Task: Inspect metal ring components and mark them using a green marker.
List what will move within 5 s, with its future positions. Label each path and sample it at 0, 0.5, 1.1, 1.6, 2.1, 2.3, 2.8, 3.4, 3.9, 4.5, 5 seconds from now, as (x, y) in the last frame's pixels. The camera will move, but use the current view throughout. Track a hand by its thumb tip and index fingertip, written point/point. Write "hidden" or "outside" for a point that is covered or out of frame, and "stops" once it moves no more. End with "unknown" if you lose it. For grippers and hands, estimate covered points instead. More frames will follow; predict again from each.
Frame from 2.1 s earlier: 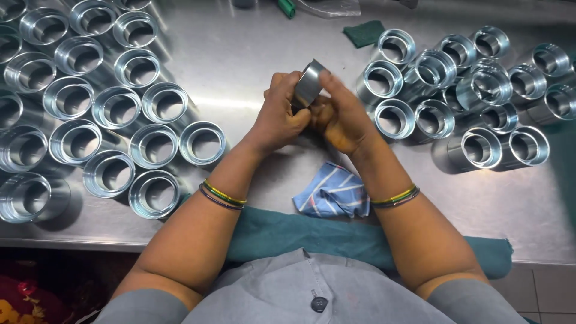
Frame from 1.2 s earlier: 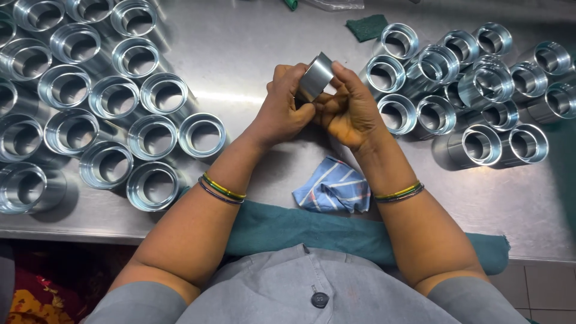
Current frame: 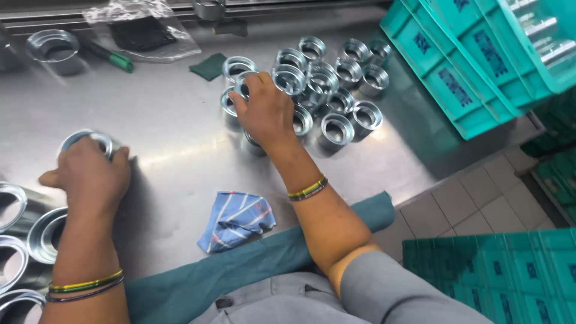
shiny metal ring: (251, 87) (221, 102) (221, 102) (221, 102) (221, 102) (221, 102) (221, 102) (221, 102) (221, 102) (221, 102) (258, 76)
shiny metal ring: (87, 149) (173, 132) (176, 123) (169, 125) (159, 156) (230, 159) (305, 135) (340, 111) (355, 108) (358, 95) (358, 95)
shiny metal ring: (287, 80) (287, 80) (287, 80) (287, 80) (287, 80) (287, 80) (287, 80) (287, 80) (287, 80) (259, 64) (296, 70)
left hand: (127, 151)/(102, 154) (186, 145)/(177, 112) (193, 148)/(182, 111) (191, 142)/(180, 114) (153, 126)/(144, 124) (133, 137)/(89, 133) (175, 140)/(154, 122) (180, 144)/(165, 132) (182, 139)/(167, 127) stops
right hand: (227, 100)/(241, 92) (179, 118)/(177, 104) (177, 119)/(173, 100) (176, 127)/(171, 101) (185, 141)/(186, 150) (238, 176)/(244, 163) (301, 149)/(313, 118) (330, 121)/(344, 90) (341, 92)/(363, 67) (258, 78)/(286, 61) (290, 86)/(291, 70)

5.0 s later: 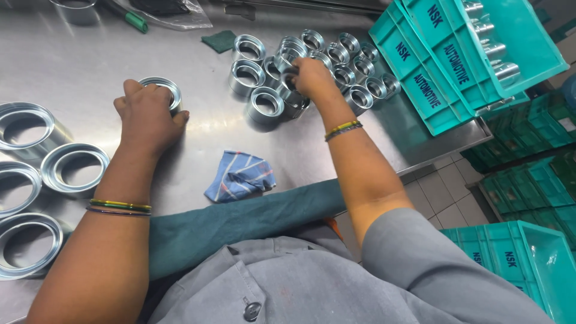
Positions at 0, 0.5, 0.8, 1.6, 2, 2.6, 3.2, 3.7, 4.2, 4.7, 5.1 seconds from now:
shiny metal ring: (289, 61) (380, 149) (391, 133) (419, 95) stops
shiny metal ring: (160, 96) (157, 93) (156, 91) (154, 94) (158, 93) (159, 90) (156, 86) (151, 87) (165, 85) (161, 88) (164, 90)
shiny metal ring: (265, 107) (265, 107) (265, 107) (265, 107) (268, 104) (279, 109) (346, 136) (364, 126) (370, 119) (376, 115) (376, 115)
shiny metal ring: (293, 97) (293, 97) (293, 97) (293, 97) (294, 100) (313, 82) (384, 121) (402, 110) (407, 102) (400, 118) (400, 118)
shiny metal ring: (275, 69) (275, 69) (275, 69) (275, 69) (280, 71) (282, 80) (354, 110) (372, 106) (381, 97) stops
shiny metal ring: (247, 78) (247, 78) (247, 78) (247, 78) (247, 78) (247, 78) (247, 78) (247, 78) (247, 78) (253, 65) (322, 107)
shiny metal ring: (249, 50) (249, 50) (249, 50) (249, 50) (249, 50) (249, 50) (249, 50) (249, 50) (249, 50) (256, 43) (316, 83)
shiny metal ring: (315, 63) (372, 125) (390, 110) (402, 81) (402, 81) (402, 81) (402, 81) (402, 81) hidden hidden hidden
left hand: (186, 118)/(171, 107) (183, 116)/(168, 105) (183, 113)/(167, 105) (182, 115)/(166, 105) (184, 115)/(170, 103) (185, 113)/(172, 100) (183, 112)/(169, 96) (179, 111)/(164, 97) (190, 112)/(177, 96) stops
right hand: (295, 82)/(296, 67) (375, 146)/(373, 129) (390, 133)/(391, 118) (348, 72)/(343, 56) (260, 102)/(277, 68) (282, 108)/(269, 82) (350, 136)/(342, 115) (368, 124)/(372, 101) (369, 112)/(372, 98) (226, 68)/(237, 44) (310, 112)/(304, 96)

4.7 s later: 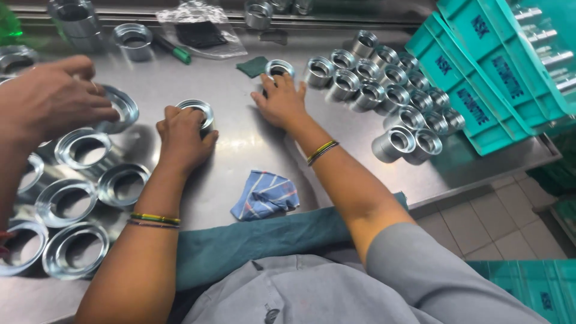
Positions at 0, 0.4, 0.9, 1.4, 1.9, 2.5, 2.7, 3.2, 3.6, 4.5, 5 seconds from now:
shiny metal ring: (194, 117) (199, 118) (201, 118) (199, 118) (199, 118) (203, 109) (202, 104) (200, 100) (199, 99) (238, 97) (235, 104)
shiny metal ring: (277, 92) (346, 129) (383, 117) (392, 109) stops
shiny metal ring: (280, 72) (339, 105) (372, 95) (371, 94) (379, 81) stops
shiny metal ring: (318, 72) (318, 72) (318, 72) (318, 72) (323, 66) (328, 41) (326, 36) (339, 28) stops
shiny metal ring: (343, 85) (343, 85) (343, 85) (343, 85) (354, 75) (358, 48) (361, 40) (330, 36) stops
left hand: (216, 137)/(205, 124) (219, 137)/(208, 127) (220, 138)/(208, 124) (219, 138)/(207, 127) (219, 139)/(207, 127) (219, 134)/(207, 124) (220, 129)/(208, 117) (224, 120)/(214, 109) (226, 122)/(214, 107) (246, 122)/(234, 89) (246, 130)/(242, 94)
right hand: (254, 96)/(264, 73) (334, 134)/(329, 118) (365, 118)/(351, 102) (349, 101)/(348, 87) (307, 71)/(325, 55) (314, 47)/(332, 37) (313, 52)/(331, 37) (283, 82)/(292, 62) (286, 81)/(292, 68) (266, 88)/(250, 83) (243, 86)/(234, 82)

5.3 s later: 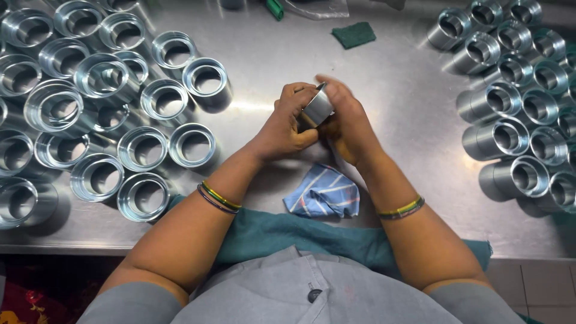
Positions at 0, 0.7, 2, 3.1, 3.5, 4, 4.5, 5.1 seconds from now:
shiny metal ring: (317, 106) (319, 100) (311, 98) (380, 98) (432, 39) stops
shiny metal ring: (206, 83) (206, 83) (206, 83) (206, 83) (237, 105) (324, 110) (321, 107) (311, 108)
left hand: (314, 131)/(324, 94) (313, 130)/(322, 87) (291, 86)/(303, 93) (283, 107)/(267, 83) (259, 111)/(241, 108) (310, 133)/(320, 100) (314, 133)/(319, 98) (317, 129)/(319, 106)
right hand: (332, 89)/(316, 82) (339, 82)/(315, 86) (341, 98)/(323, 104) (370, 110)/(371, 90) (355, 107)/(355, 94) (330, 98)/(317, 97) (327, 100)/(320, 91) (324, 100)/(316, 90)

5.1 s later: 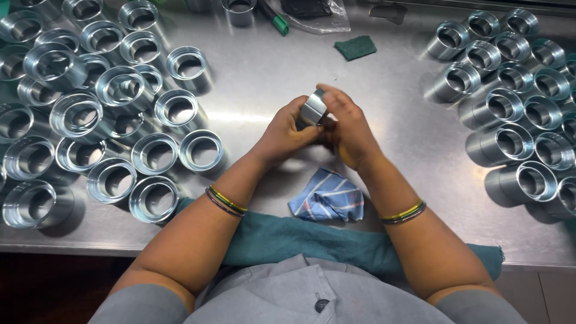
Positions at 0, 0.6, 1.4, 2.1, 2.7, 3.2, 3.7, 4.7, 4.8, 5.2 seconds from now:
shiny metal ring: (312, 110) (278, 100) (283, 115) (290, 122) (296, 118) (299, 114) (309, 106) (301, 108) (299, 109) (348, 89)
blue striped cloth: (327, 197) (327, 197) (350, 110) (317, 109) (307, 106) (330, 119) (320, 166) stops
left hand: (319, 131)/(320, 109) (307, 115)/(300, 93) (312, 137)/(306, 114) (310, 138)/(312, 116) (314, 135)/(309, 109) (310, 134)/(313, 107) (321, 131)/(320, 98) (311, 113)/(316, 99) (297, 94)/(305, 98) (260, 92)/(229, 68)
right hand: (325, 102)/(318, 93) (312, 149)/(318, 158) (353, 90)/(358, 84) (318, 103)/(318, 102) (309, 110)/(309, 109) (335, 105)/(335, 105) (316, 101)/(321, 83) (336, 94)/(320, 95) (339, 99)/(323, 110) (340, 104)/(349, 97)

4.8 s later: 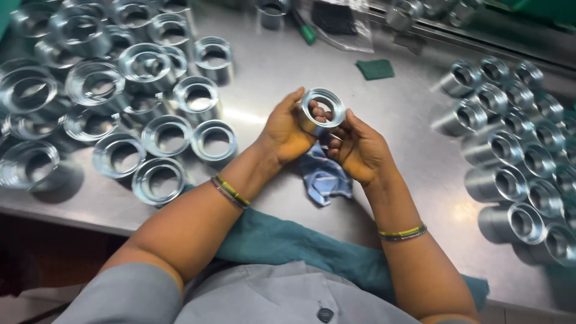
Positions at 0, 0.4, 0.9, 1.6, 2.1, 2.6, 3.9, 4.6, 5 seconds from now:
shiny metal ring: (320, 111) (361, 101) (440, 83) stops
shiny metal ring: (212, 59) (212, 59) (223, 61) (308, 91) (332, 104) (332, 106) (319, 109) (317, 110) (407, 132)
left hand: (309, 95)/(316, 101) (268, 86)/(242, 55) (267, 90)/(244, 61) (314, 110)/(311, 89) (322, 128)/(332, 96) (323, 131)/(333, 96) (299, 84)/(309, 103) (298, 81)/(306, 101) (278, 101)/(245, 68)
right hand: (349, 108)/(331, 116) (346, 113)/(356, 108) (355, 111)/(358, 100) (345, 104)/(331, 105) (343, 103)/(337, 91) (341, 108)/(339, 86) (333, 121)/(324, 110) (349, 109)/(331, 109) (397, 141)/(411, 134)

